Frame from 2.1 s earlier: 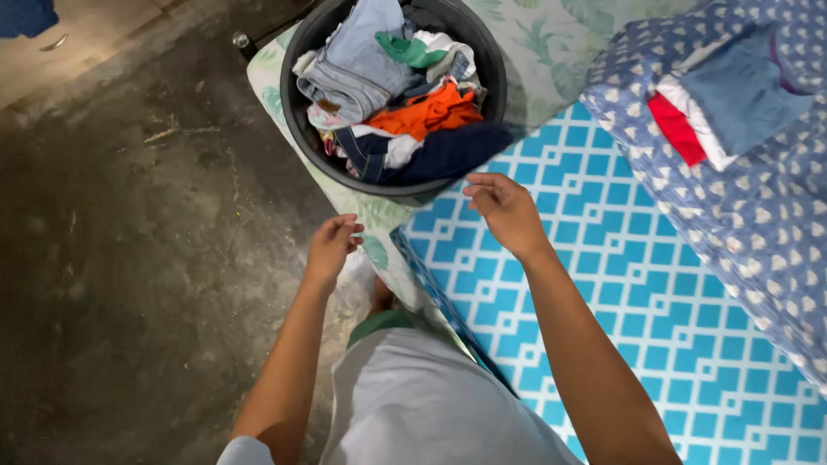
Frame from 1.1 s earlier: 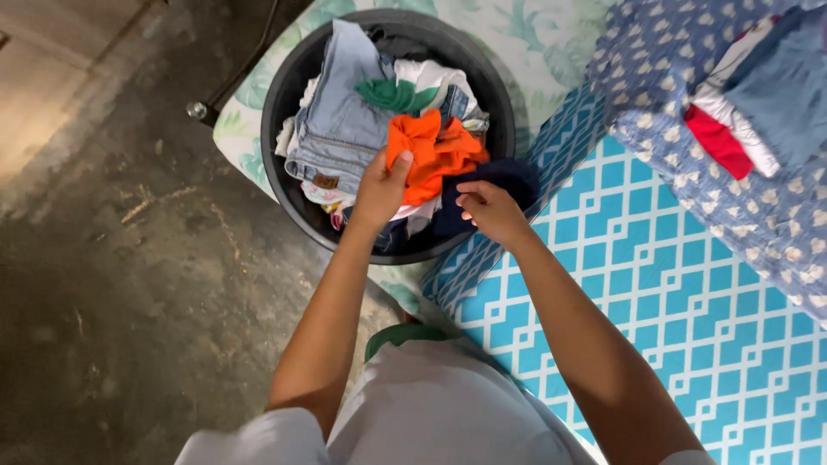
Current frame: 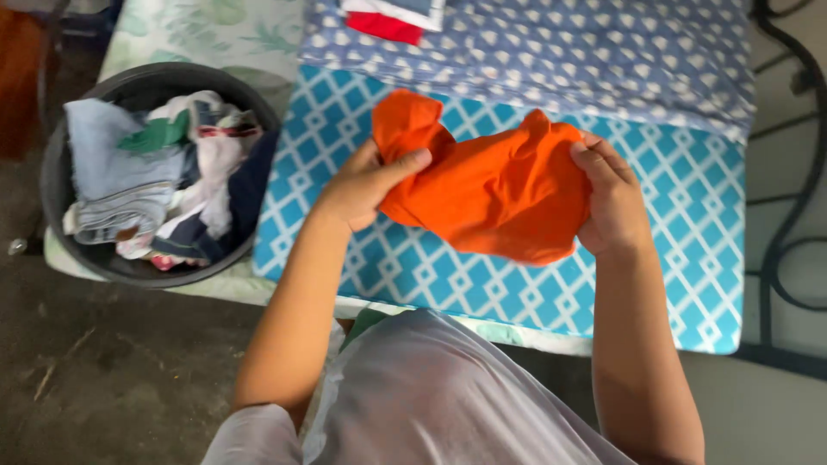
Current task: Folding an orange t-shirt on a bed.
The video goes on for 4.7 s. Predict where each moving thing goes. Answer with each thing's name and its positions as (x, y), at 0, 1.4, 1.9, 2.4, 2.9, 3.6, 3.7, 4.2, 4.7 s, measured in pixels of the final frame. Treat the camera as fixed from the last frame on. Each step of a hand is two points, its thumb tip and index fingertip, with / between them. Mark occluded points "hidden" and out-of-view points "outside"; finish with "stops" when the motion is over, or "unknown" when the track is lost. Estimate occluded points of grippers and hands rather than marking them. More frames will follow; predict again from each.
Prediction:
orange t-shirt: (488, 187) (521, 204) (517, 206) (516, 205) (515, 203) (512, 204) (513, 206) (523, 195) (516, 198)
left hand: (419, 156)/(427, 134) (428, 199)/(433, 198) (497, 261)/(500, 262) (511, 260)/(508, 276) (504, 261)/(509, 266) (431, 260)/(422, 267) (435, 259)/(423, 263) (485, 250)/(490, 238) (450, 205)/(447, 190)
right hand: (582, 146)/(573, 139) (628, 226)/(620, 224) (544, 243)/(546, 227) (531, 263)/(523, 268) (549, 250)/(538, 254) (618, 231)/(606, 231) (611, 231)/(602, 233) (530, 254)/(528, 237) (594, 205)/(594, 198)

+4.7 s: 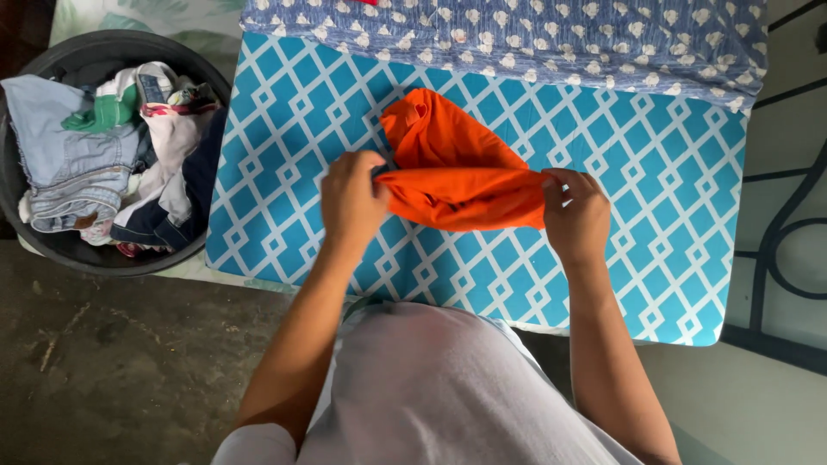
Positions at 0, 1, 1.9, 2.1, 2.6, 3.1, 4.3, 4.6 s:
orange t-shirt: (459, 171) (478, 184) (469, 179) (472, 175) (465, 188) (416, 188) (465, 198) (467, 204)
left hand: (384, 180)/(378, 163) (471, 189)/(453, 157) (454, 216)/(456, 211) (442, 200)/(448, 181) (439, 192)/(434, 185) (401, 183)/(400, 161) (423, 198)/(436, 176) (424, 198)/(421, 185)
right hand: (547, 178)/(547, 169) (508, 205)/(513, 191) (481, 225)/(481, 217) (505, 192)/(503, 186) (513, 208)/(508, 201) (511, 204)/(509, 194) (456, 213)/(457, 199) (479, 217)/(479, 210)

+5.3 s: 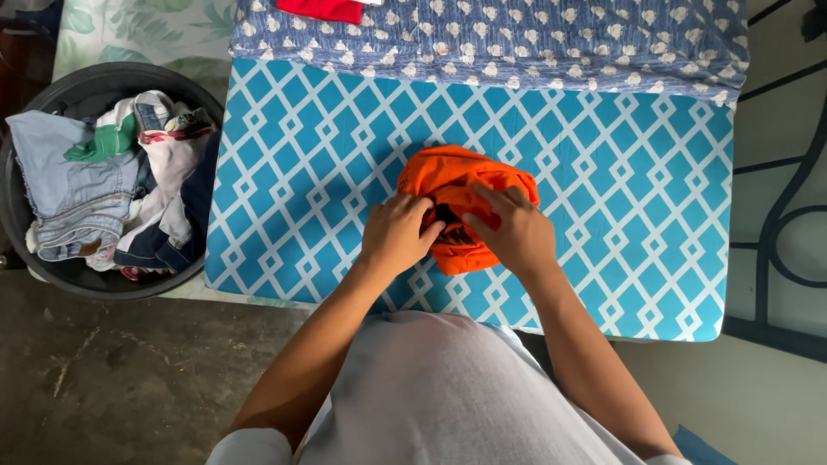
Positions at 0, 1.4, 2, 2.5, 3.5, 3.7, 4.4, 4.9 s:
orange t-shirt: (460, 200) (458, 197) (478, 203) (516, 180) (495, 221) (486, 222) stops
left hand: (441, 226)/(427, 212) (464, 236)/(480, 227) (436, 208)/(422, 213) (452, 205)/(437, 199) (445, 189)/(439, 196) (430, 187)/(438, 194) (399, 183)/(415, 186) (415, 213)/(420, 197)
right hand: (470, 217)/(483, 184) (475, 210)/(466, 200) (556, 182)/(541, 176) (643, 138)/(669, 125) (543, 151)/(554, 135) (462, 220)/(462, 211) (451, 221)/(452, 216) (446, 230)/(444, 222)

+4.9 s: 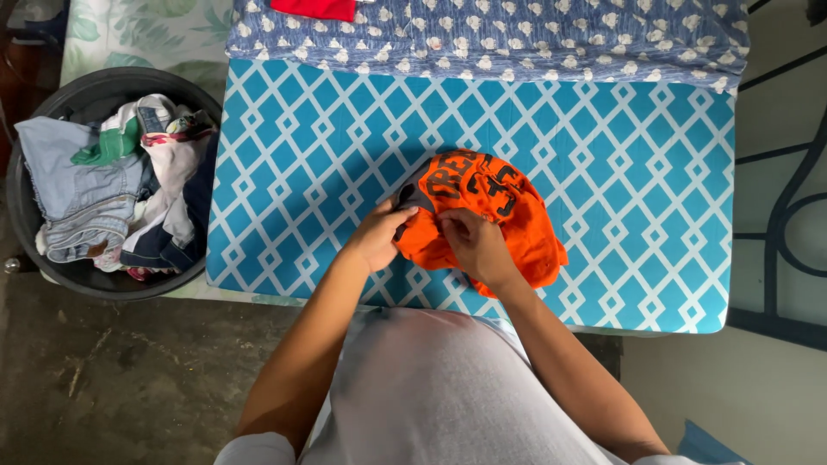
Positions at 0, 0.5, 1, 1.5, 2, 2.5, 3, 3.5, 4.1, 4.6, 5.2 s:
orange t-shirt: (481, 217) (480, 219) (487, 219) (473, 221) (460, 220) (464, 216) (456, 198) (450, 190) (444, 176) (450, 174) (441, 177)
left hand: (413, 209)/(419, 192) (419, 202)/(433, 184) (441, 230)/(446, 196) (414, 195)/(430, 177) (392, 183)/(413, 171) (411, 229)/(399, 212) (319, 129)/(350, 123) (369, 226)/(338, 206) (349, 198)/(323, 187) (376, 226)/(371, 196) (323, 213)/(323, 206)
right hand: (445, 224)/(442, 216) (457, 217)/(450, 209) (454, 224)/(441, 216) (475, 206)/(459, 202) (489, 194)/(478, 202) (475, 284)/(485, 270) (649, 185)/(637, 170) (529, 236)/(538, 229) (549, 220)/(563, 198) (587, 193)/(605, 166) (566, 232)/(561, 214)

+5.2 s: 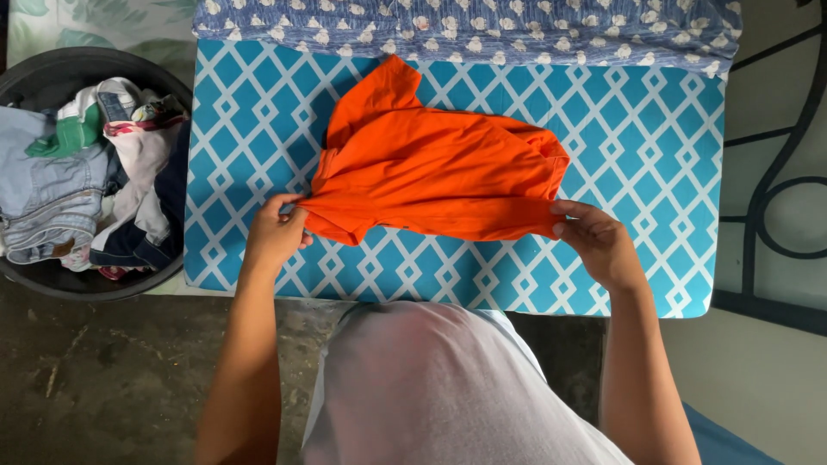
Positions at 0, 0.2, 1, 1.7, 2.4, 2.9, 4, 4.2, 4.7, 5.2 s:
orange t-shirt: (429, 168) (431, 167) (439, 171) (441, 146) (486, 157) (505, 138) (521, 10) (517, 8) (460, 176) (457, 177)
left hand: (305, 207)/(304, 198) (295, 206)/(304, 187) (346, 208)/(340, 176) (286, 154)/(291, 140) (424, 217)/(396, 188) (346, 131)/(326, 95) outside (287, 3)/outside (336, 241)/(345, 233) (350, 101)/(338, 104)
right hand: (559, 226)/(553, 207) (562, 229)/(556, 211) (550, 236)/(556, 222) (652, 173)/(661, 170) (673, 122)/(669, 108) (717, 117)/(715, 110) outside (785, 97)/(788, 83) (586, 245)/(580, 245) (561, 119)/(569, 129)

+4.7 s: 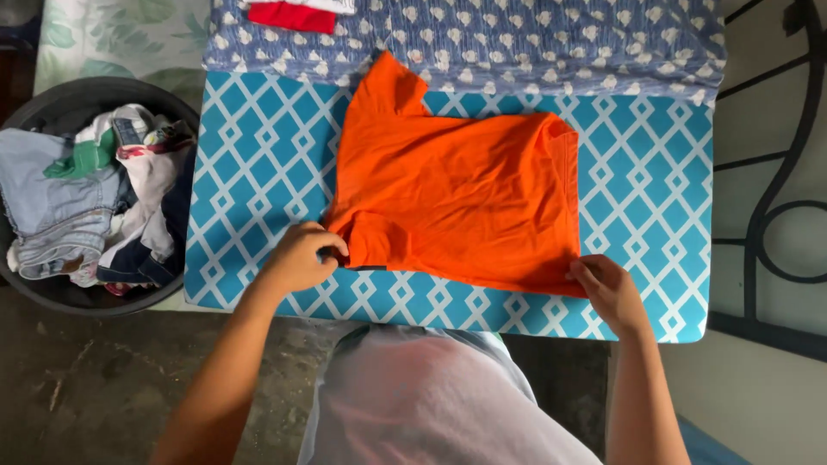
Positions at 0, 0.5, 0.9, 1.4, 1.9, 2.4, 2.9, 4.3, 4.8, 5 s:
left hand: (333, 258)/(342, 250) (348, 122)/(337, 125) (354, 98)/(340, 107) (352, 106)/(333, 100) (385, 235)/(374, 199) (375, 313)/(365, 294) (333, 234)/(317, 222) (334, 120)/(323, 125) (334, 163)/(306, 157) (333, 224)/(312, 223)
right hand: (583, 262)/(577, 261) (555, 137)/(564, 147) (582, 119)/(577, 120) (569, 121)/(574, 113) (554, 246)/(564, 227) (575, 279)/(578, 273) (584, 274)/(585, 272) (563, 117)/(568, 129) (561, 156)/(572, 158) (551, 219)/(564, 208)

